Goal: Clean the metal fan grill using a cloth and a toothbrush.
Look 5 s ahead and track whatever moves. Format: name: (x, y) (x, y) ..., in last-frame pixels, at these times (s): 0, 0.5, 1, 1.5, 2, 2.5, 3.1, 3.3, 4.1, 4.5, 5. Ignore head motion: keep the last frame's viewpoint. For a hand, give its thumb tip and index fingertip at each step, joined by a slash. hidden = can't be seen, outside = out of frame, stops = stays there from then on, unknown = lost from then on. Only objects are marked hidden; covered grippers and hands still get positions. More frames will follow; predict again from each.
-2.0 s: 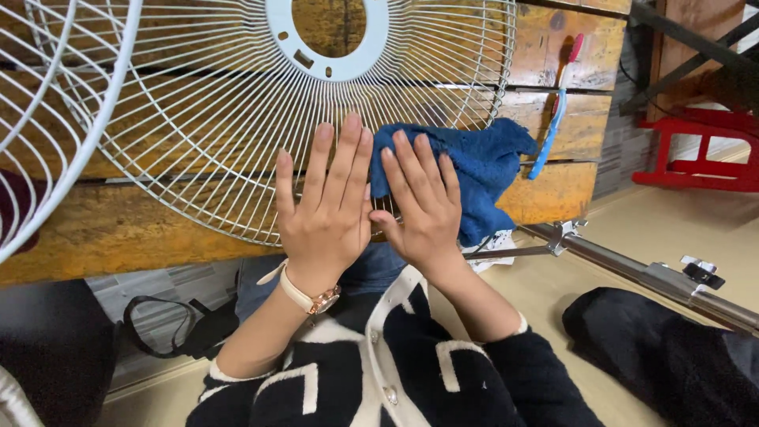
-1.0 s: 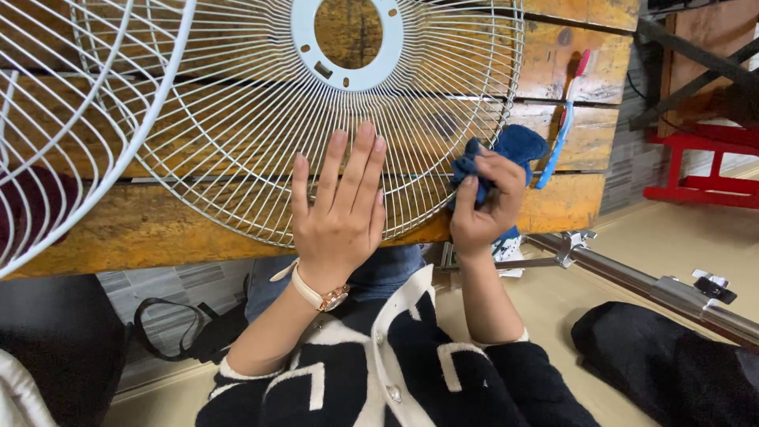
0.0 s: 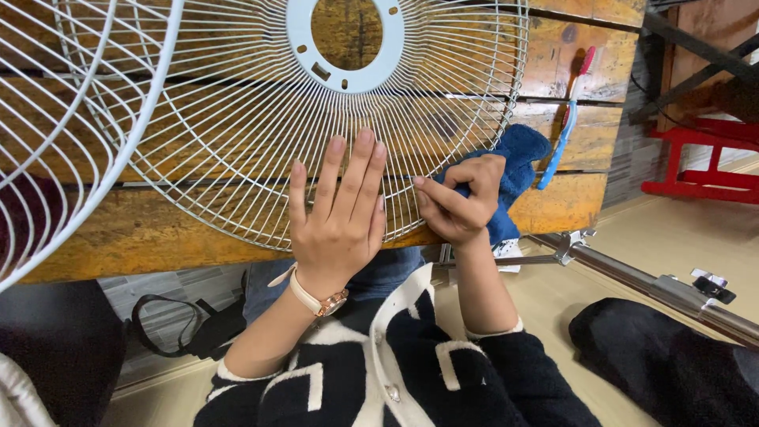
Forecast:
blue cloth: (505, 176) (505, 176) (491, 171) (475, 197) (469, 197) (459, 189) (452, 175) (457, 188) (455, 186) (464, 197) (455, 179)
left hand: (379, 192)/(383, 145) (379, 192)/(382, 144) (354, 189)/(341, 145) (354, 188)/(352, 141) (354, 192)/(353, 144) (349, 190)/(346, 142) (350, 189)/(343, 142) (348, 193)/(348, 145) (348, 188)/(346, 140) stops
right hand: (418, 185)/(417, 178) (419, 184)/(421, 177) (488, 189)/(493, 186) (394, 265)/(396, 227) (385, 272)/(395, 223) (364, 253)/(387, 199) (336, 216)/(365, 148) (352, 257)/(379, 195) (343, 246)/(369, 190) (384, 265)/(406, 232) (353, 214)/(378, 150)

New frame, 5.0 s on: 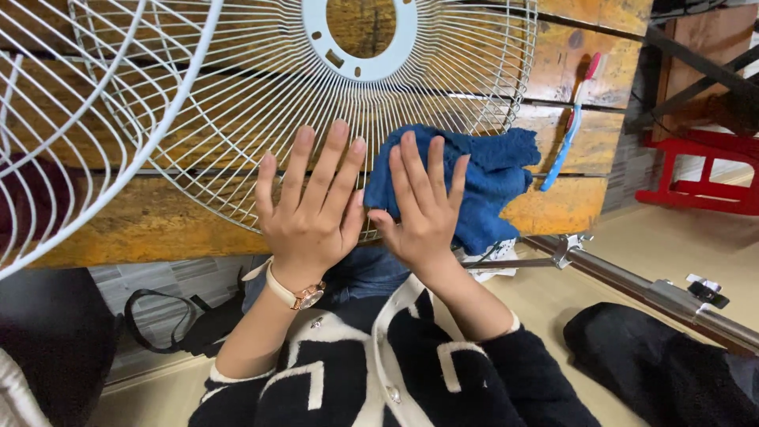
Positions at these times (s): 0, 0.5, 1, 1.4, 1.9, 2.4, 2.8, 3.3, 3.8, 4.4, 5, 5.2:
blue cloth: (468, 180) (470, 199) (463, 195) (459, 180) (461, 194) (466, 201) (492, 185) (497, 171) (482, 191) (490, 191) (498, 187) (484, 184)
left hand: (361, 185)/(362, 137) (361, 187)/(364, 139) (353, 187)/(362, 141) (368, 199)/(359, 139) (344, 184)/(361, 141) (344, 182)/(361, 144) (345, 187)/(361, 143) (346, 186)/(362, 144) (346, 188)/(362, 145) (351, 188)/(364, 150) (190, 157)/(148, 118) (195, 163)/(164, 134)
right hand: (366, 211)/(392, 149) (370, 268)/(397, 217) (361, 263)/(390, 208) (344, 235)/(378, 159) (347, 264)/(376, 194) (363, 273)/(378, 227) (414, 218)/(456, 176) (484, 218)/(497, 187) (422, 236)/(414, 216) (449, 237)/(439, 221) (517, 229)/(527, 201) (424, 213)/(429, 175)

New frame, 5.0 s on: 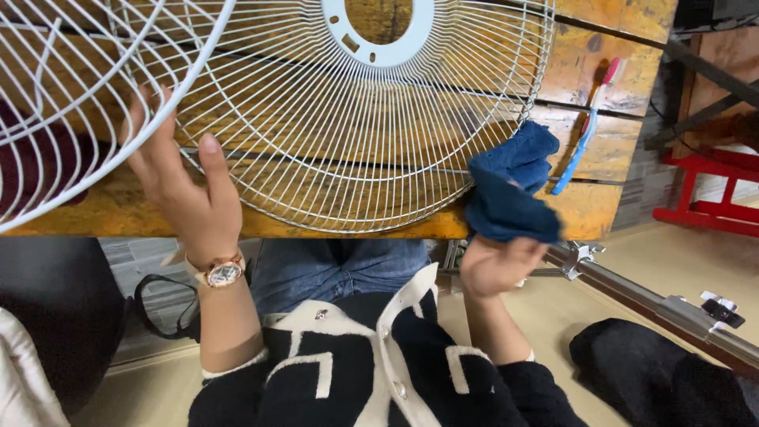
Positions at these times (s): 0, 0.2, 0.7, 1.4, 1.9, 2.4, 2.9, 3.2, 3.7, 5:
round wire fan grill with pale blue center ring: (378, 12) (379, 18) (388, 30) (388, 27) (391, 30) (394, 25) (388, 19) (383, 13) (388, 14) (393, 14)
blue cloth: (512, 187) (497, 184) (519, 170) (497, 195) (495, 201) (491, 195) (488, 187) (490, 188) (489, 194) (515, 183)
left hand: (206, 135)/(168, 93) (211, 141)/(182, 110) (340, 201)/(315, 161) (394, 179)/(400, 131) (395, 183)/(404, 136) (395, 185)/(405, 136) (392, 181)/(402, 131) (394, 178)/(400, 127) (395, 181)/(402, 129) (402, 192)/(405, 134)
right hand: (529, 230)/(541, 203) (434, 210)/(442, 171) (523, 221)/(515, 184) (418, 251)/(424, 219) (417, 250)/(423, 220) (409, 246)/(422, 213) (403, 232)/(413, 199) (402, 238)/(411, 200) (399, 248)/(401, 217) (477, 191)/(483, 162)

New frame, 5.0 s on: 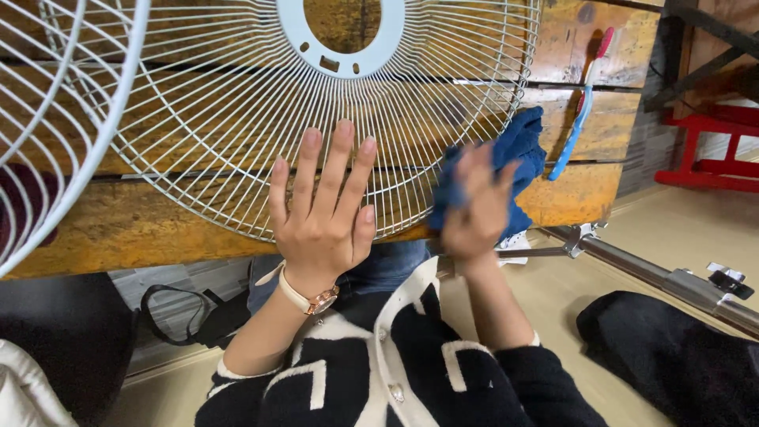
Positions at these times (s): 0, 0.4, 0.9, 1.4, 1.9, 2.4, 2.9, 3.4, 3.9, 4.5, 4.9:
blue cloth: (496, 176) (553, 171) (487, 186) (479, 177) (477, 182) (481, 189) (480, 187) (537, 201) (492, 174) stops
left hand: (375, 200)/(372, 140) (375, 199)/(375, 142) (375, 198)/(373, 142) (372, 198)/(372, 141) (372, 196)/(370, 140) (369, 200)/(369, 142) (371, 204)/(370, 146) (320, 219)/(284, 186) (269, 197)/(244, 188) (289, 196)/(245, 192) (284, 195)/(243, 196)
right hand: (459, 187)/(461, 157) (651, 183)/(622, 156) (408, 242)/(411, 210) (389, 205)/(398, 164) (381, 219)/(386, 181) (381, 252)/(384, 220) (376, 246)/(380, 212) (659, 215)/(630, 193) (418, 212)/(427, 181) (446, 178)/(453, 178) (444, 185)/(450, 186)

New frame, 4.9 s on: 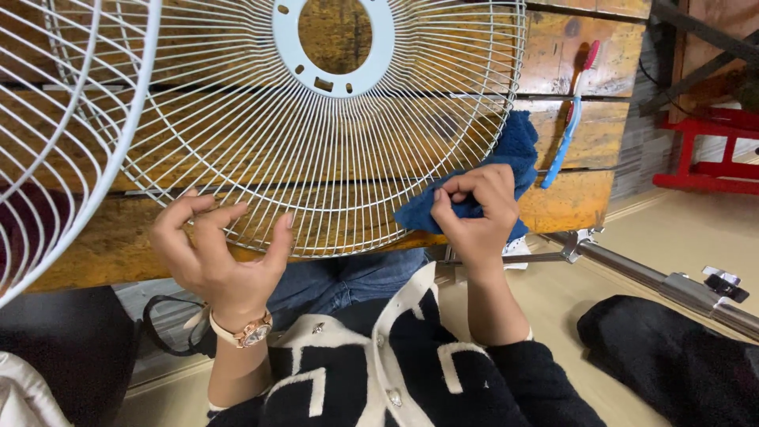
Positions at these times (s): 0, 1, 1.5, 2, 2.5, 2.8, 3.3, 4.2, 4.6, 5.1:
round wire fan grill with pale blue center ring: (336, 34) (350, 43) (351, 41) (350, 44) (350, 46) (355, 45) (351, 43) (348, 39) (349, 37) (352, 45)
blue cloth: (489, 178) (505, 182) (480, 188) (472, 182) (473, 189) (476, 190) (475, 187) (478, 167) (490, 192) (482, 194)
left hand: (284, 207)/(244, 209) (338, 243)/(318, 226) (364, 223)/(362, 181) stops
right hand: (439, 193)/(444, 194) (523, 211)/(520, 208) (392, 240)/(391, 223) (363, 255)/(380, 185) (371, 257)/(381, 195) (377, 251)/(390, 202) (388, 240)/(392, 200) (429, 191)/(448, 140) (427, 251)/(426, 234) (410, 241)/(406, 217)

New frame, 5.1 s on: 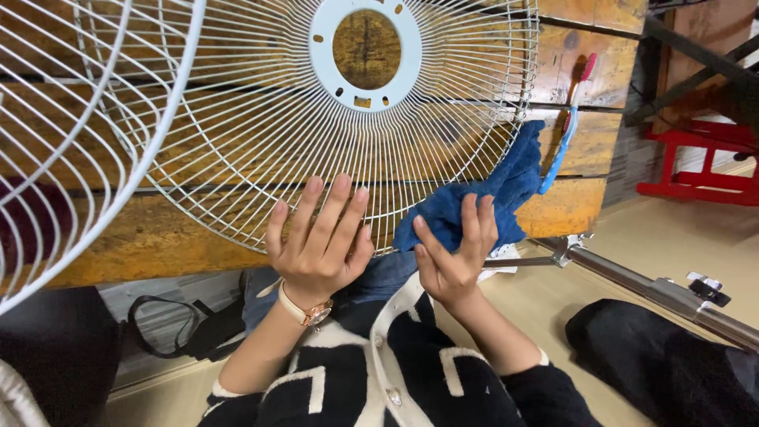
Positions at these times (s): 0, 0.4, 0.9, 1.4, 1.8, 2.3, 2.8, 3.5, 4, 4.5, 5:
round wire fan grill with pale blue center ring: (366, 50) (365, 52) (363, 53) (363, 47) (359, 45) (363, 48) (358, 50) (360, 46) (359, 35) (372, 44) (376, 41)
blue cloth: (489, 199) (486, 201) (491, 206) (486, 198) (490, 192) (503, 179) (503, 176) (522, 194) (520, 190) (511, 188) (473, 200)
left hand: (370, 225)/(371, 188) (368, 225)/(370, 188) (368, 226)/(370, 190) (368, 224)/(368, 186) (368, 225)/(368, 185) (258, 210)/(236, 180) (233, 187)/(193, 166) (267, 189)/(200, 163) (302, 198)/(256, 206) (329, 237)/(324, 227) (347, 196)/(364, 153)
right hand: (417, 245)/(413, 221) (411, 240)/(409, 217) (412, 254)/(410, 232) (394, 231)/(396, 188) (410, 228)/(411, 186) (468, 224)/(452, 211) (484, 217)/(471, 216) (580, 198)/(570, 168) (572, 204)/(566, 166) (538, 217)/(551, 185) (381, 275)/(373, 241)

